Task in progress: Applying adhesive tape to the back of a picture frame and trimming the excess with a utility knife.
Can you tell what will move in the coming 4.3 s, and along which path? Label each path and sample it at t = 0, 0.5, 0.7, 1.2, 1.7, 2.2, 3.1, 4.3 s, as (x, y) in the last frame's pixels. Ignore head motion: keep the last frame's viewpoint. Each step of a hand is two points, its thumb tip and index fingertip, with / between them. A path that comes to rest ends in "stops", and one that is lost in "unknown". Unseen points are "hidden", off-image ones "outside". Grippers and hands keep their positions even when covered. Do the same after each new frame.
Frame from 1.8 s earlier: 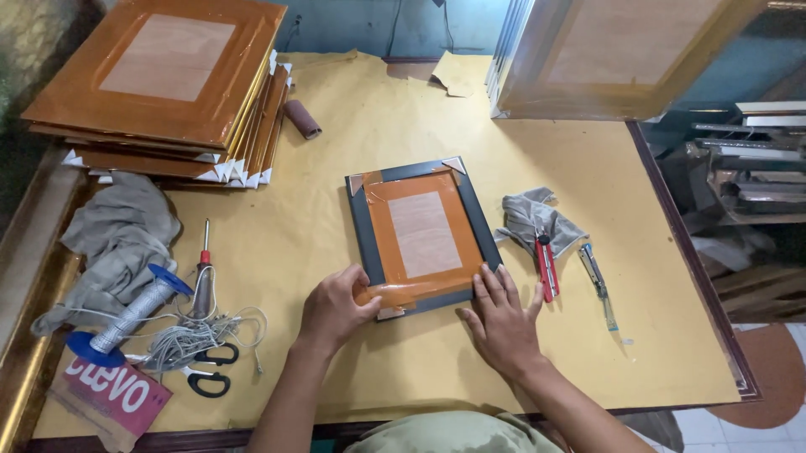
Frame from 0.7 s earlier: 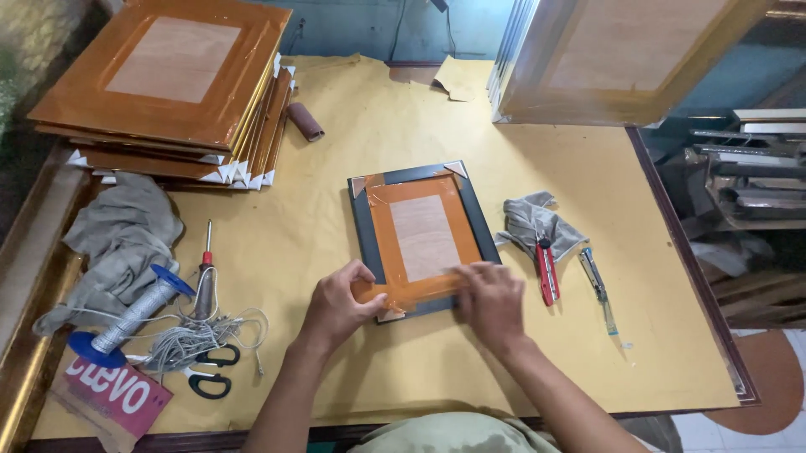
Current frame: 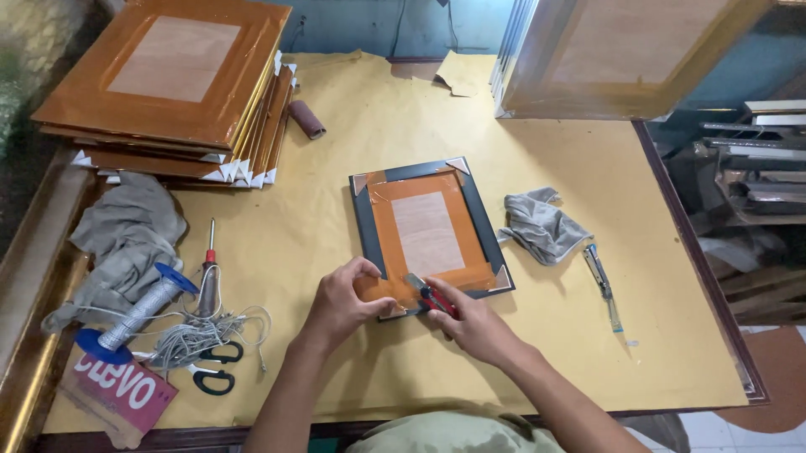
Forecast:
roll of brown tape: (368, 289) (371, 289) (366, 286) (327, 279) hidden hidden hidden hidden
red utility knife: (432, 297) (416, 308) (414, 312) (433, 293) (426, 306) (519, 277) (541, 298) (541, 298)
small grey cloth: (543, 226) (543, 226) (543, 226) (543, 226) (543, 226) (543, 226) (477, 232) (421, 260)
left hand: (393, 307)/(378, 278) (395, 306)/(382, 277) (394, 302)/(377, 274) (358, 278)/(331, 265) (366, 340)/(386, 295) (384, 329)/(371, 283) (413, 330)/(399, 290) (400, 327)/(392, 287)
right hand: (432, 316)/(426, 283) (413, 325)/(406, 294) (413, 330)/(401, 299) (434, 312)/(438, 297) (438, 318)/(428, 285) (511, 294)/(517, 277) (476, 279)/(468, 267) (420, 318)/(407, 299)

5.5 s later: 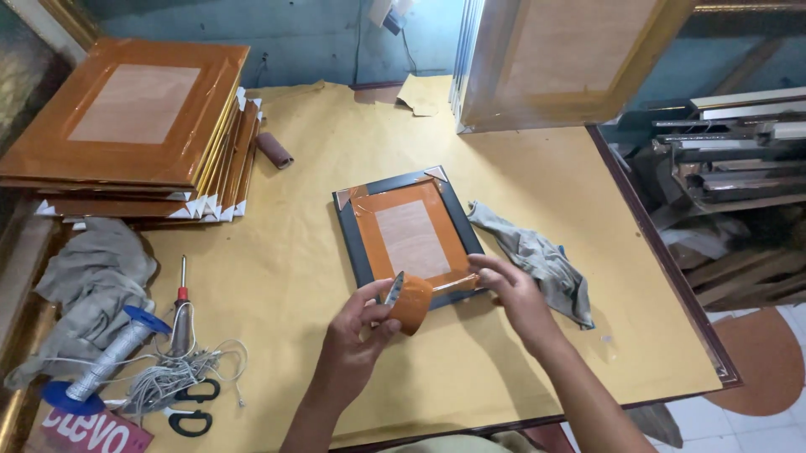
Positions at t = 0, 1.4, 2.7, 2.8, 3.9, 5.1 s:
roll of brown tape: (407, 302) (416, 307) (366, 328) (363, 323) (344, 320) (347, 318)
left hand: (399, 322)/(395, 285) (418, 322)/(402, 332) (347, 313)/(350, 330) (321, 311)/(344, 328) (366, 331)/(353, 314) (369, 330)/(357, 310)
right hand: (483, 271)/(467, 260) (452, 267)/(457, 275) (494, 254)/(494, 254) (496, 252)/(496, 252) (494, 276)/(515, 247) (490, 293)/(490, 275)

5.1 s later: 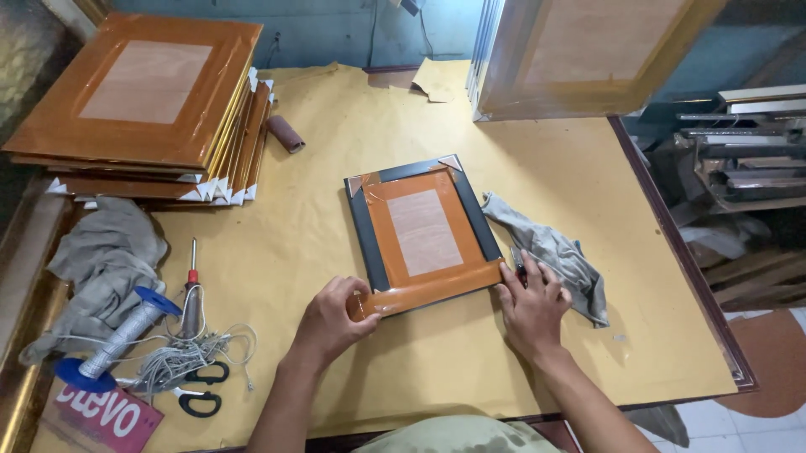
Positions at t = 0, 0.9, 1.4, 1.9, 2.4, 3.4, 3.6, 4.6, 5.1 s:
roll of brown tape: (356, 306) (364, 305) (373, 304) (373, 304) (372, 302) (373, 302) (373, 302) (380, 304) (366, 305)
small grey cloth: (554, 254) (554, 254) (541, 241) (628, 250) (458, 328) (480, 318) (414, 296) (459, 318) (446, 316)
left hand: (378, 318)/(367, 297) (379, 318)/(370, 298) (388, 315)/(378, 292) (388, 314)/(374, 294) (385, 314)/(373, 292) (386, 313)/(373, 291) (386, 315)/(373, 292) (397, 311)/(380, 292) (379, 315)/(368, 296)
right hand: (503, 286)/(503, 267) (494, 283)/(503, 256) (534, 270)/(552, 242) (626, 254)/(656, 260) (401, 310)/(387, 297) (420, 293)/(420, 292) (412, 307)/(407, 303) (398, 313)/(395, 313) (392, 312)/(387, 312)

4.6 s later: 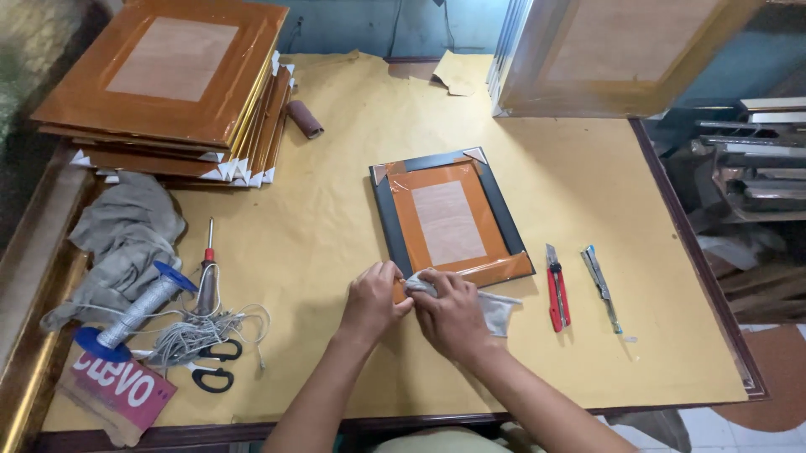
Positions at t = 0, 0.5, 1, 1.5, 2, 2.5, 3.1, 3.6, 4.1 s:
black picture frame: (448, 220) (445, 222) (448, 224) (448, 224) (448, 224) (448, 224) (447, 224) (409, 204) (417, 197)
roll of brown tape: (397, 292) (384, 292) (382, 293) (385, 293) (382, 290) (385, 288) (336, 282) (298, 262) (351, 240)
red utility knife: (557, 289) (557, 289) (557, 289) (555, 280) (436, 300) (421, 308) (404, 252) (417, 250) (405, 266)
small grey cloth: (485, 306) (475, 301) (473, 318) (505, 305) stops
left hand: (413, 300)/(397, 280) (396, 302)/(386, 282) (394, 301)/(383, 281) (396, 307)/(386, 283) (398, 309)/(391, 279) (399, 309)/(393, 277) (356, 282)/(327, 262) (323, 258)/(290, 239) (377, 249)/(350, 222)
right hand: (415, 301)/(412, 301) (410, 300)/(405, 299) (426, 326)/(421, 327) (545, 292)/(567, 278) (436, 306)/(432, 286) (420, 312)/(414, 294) (396, 268)/(409, 252) (435, 259)/(422, 240) (421, 277)/(406, 249)

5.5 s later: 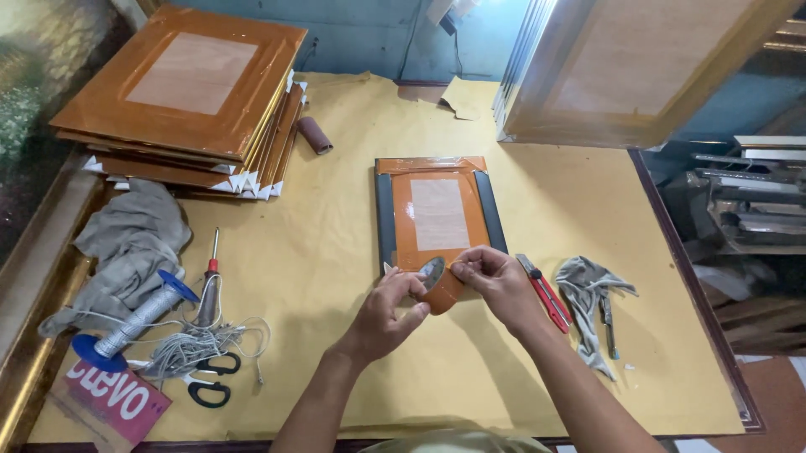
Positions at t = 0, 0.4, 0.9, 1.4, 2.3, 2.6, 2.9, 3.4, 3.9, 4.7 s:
roll of brown tape: (437, 284) (419, 275) (438, 291) (399, 287) (371, 262) (353, 272) (356, 274) (362, 271) stops
left hand: (425, 309)/(422, 302) (427, 279)/(410, 285) (432, 299)/(426, 304) (410, 278)/(393, 299) (349, 248)/(353, 254) (363, 265)/(361, 265) (366, 266)/(357, 259) (374, 264)/(365, 260) stops
right hand: (451, 268)/(453, 264) (445, 283)/(449, 276) (479, 252)/(480, 250) (500, 243)/(500, 239) (509, 239)/(508, 243) (519, 240)/(519, 243) (513, 259)/(515, 250) (510, 267)/(541, 245) (509, 269)/(541, 246) (500, 280)/(507, 260)

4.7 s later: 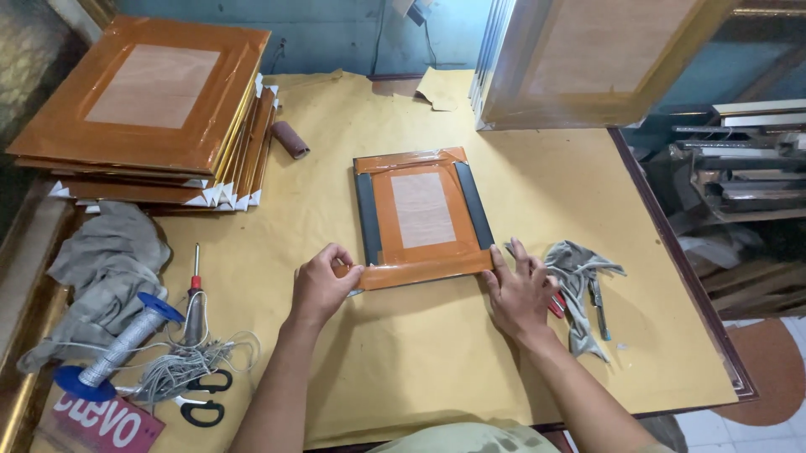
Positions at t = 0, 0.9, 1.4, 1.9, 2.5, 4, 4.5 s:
black picture frame: (422, 214) (422, 214) (422, 214) (422, 214) (422, 214) (433, 217) (442, 220)
roll of brown tape: (348, 278) (352, 276) (361, 277) (375, 291) (374, 293) stops
small grey cloth: (578, 282) (578, 282) (579, 260) (487, 269) (470, 344) (444, 355) (412, 309)
left hand: (361, 272)/(350, 267) (363, 268)/(354, 265) (372, 268)/(367, 246) (387, 278)/(381, 258) (387, 278)/(380, 259) (391, 282)/(389, 258) (394, 278)/(391, 258)
right hand: (488, 272)/(494, 251) (481, 271)/(494, 245) (553, 268)/(552, 249) (475, 273)/(478, 259) (444, 267)/(445, 261) (407, 295)/(402, 293) (417, 320)/(405, 319)

